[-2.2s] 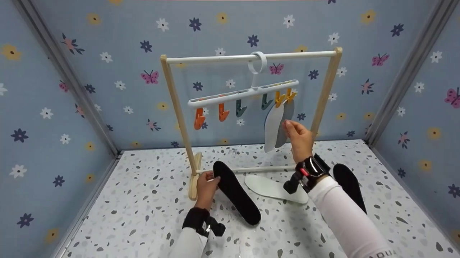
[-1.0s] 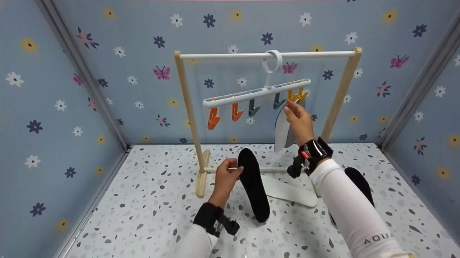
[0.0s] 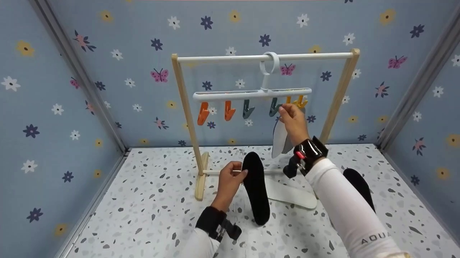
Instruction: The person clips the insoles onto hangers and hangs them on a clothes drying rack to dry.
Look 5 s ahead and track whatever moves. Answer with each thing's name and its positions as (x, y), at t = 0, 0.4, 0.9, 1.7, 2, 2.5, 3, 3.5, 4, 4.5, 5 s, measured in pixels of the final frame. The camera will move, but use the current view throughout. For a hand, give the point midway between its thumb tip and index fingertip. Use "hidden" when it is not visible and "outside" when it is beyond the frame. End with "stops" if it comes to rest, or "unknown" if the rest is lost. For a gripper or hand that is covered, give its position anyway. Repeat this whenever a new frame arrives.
black insole: (256, 188) (258, 186) (263, 178) (265, 167) (266, 163) (267, 159) (270, 156) (271, 153) (271, 152) (272, 148) (274, 141)
left hand: (242, 164) (243, 164) (251, 153) (255, 141) (255, 136) (256, 131) (258, 127) (260, 125) (260, 125) (258, 130) (253, 138)

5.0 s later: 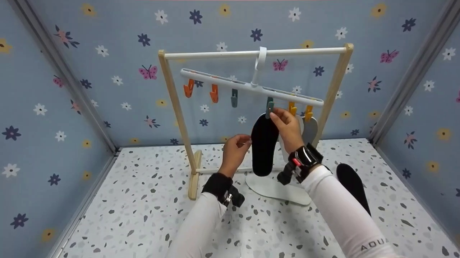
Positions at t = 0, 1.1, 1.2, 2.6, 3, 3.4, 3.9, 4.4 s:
left hand: (246, 136) (238, 162) (234, 164) (193, 129) (186, 101) (180, 90) (181, 79) (189, 84)
right hand: (266, 108) (283, 142) (285, 145) (285, 192) (286, 193) (285, 193) (285, 192) (284, 187)

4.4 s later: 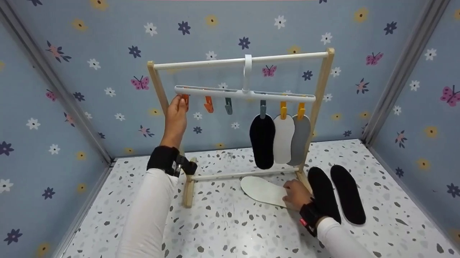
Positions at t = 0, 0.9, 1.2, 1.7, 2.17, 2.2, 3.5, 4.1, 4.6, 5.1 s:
off-white insole: (268, 192) (251, 197) (238, 195) (226, 185) (216, 175) (215, 175) (209, 161) (208, 160) (208, 161) (206, 158)
left hand: (179, 93) (183, 103) (184, 104) stops
right hand: (279, 191) (261, 195) (244, 197) (231, 192) (219, 183) (219, 182) (215, 170) (215, 169) stops

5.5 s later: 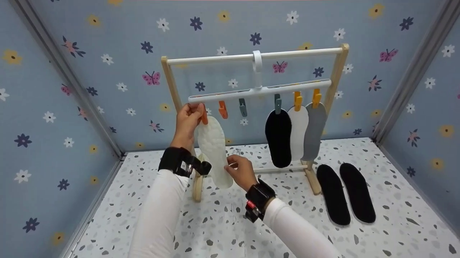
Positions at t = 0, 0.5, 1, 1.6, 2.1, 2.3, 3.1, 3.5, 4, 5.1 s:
off-white insole: (215, 151) (215, 150) (217, 144) (219, 141) stops
left hand: (196, 102) (197, 102) (196, 102) (194, 101) (192, 103) (191, 105) (193, 110) (205, 105) (206, 95) (208, 93)
right hand: (219, 161) (220, 162) (225, 166) (233, 176) (239, 179) (243, 180) (261, 185) (268, 190) (264, 194) (318, 180)

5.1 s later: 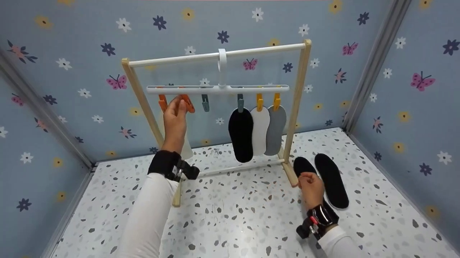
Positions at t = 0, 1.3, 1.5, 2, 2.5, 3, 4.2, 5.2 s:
black insole: (305, 172) (304, 184) (305, 184) (310, 195) (289, 200) (253, 204) (212, 183) (209, 169)
left hand: (177, 95) (179, 97) (180, 97) (183, 100) stops
right hand: (294, 173) (308, 181) (309, 183) (315, 190) (295, 192) (264, 194) (224, 176) (217, 163)

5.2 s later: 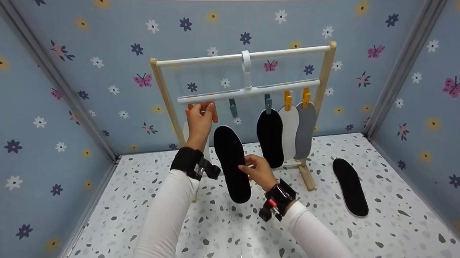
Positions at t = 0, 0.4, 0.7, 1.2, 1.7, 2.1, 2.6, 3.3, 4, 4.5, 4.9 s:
black insole: (232, 164) (229, 161) (229, 161) (230, 159) (227, 160) (228, 160) (228, 160) (227, 156) (225, 156) (224, 156) (222, 153)
right hand: (234, 162) (232, 159) (231, 159) (232, 158) (230, 159) (230, 159) (230, 159) (229, 155) (228, 154) (227, 156) (230, 165)

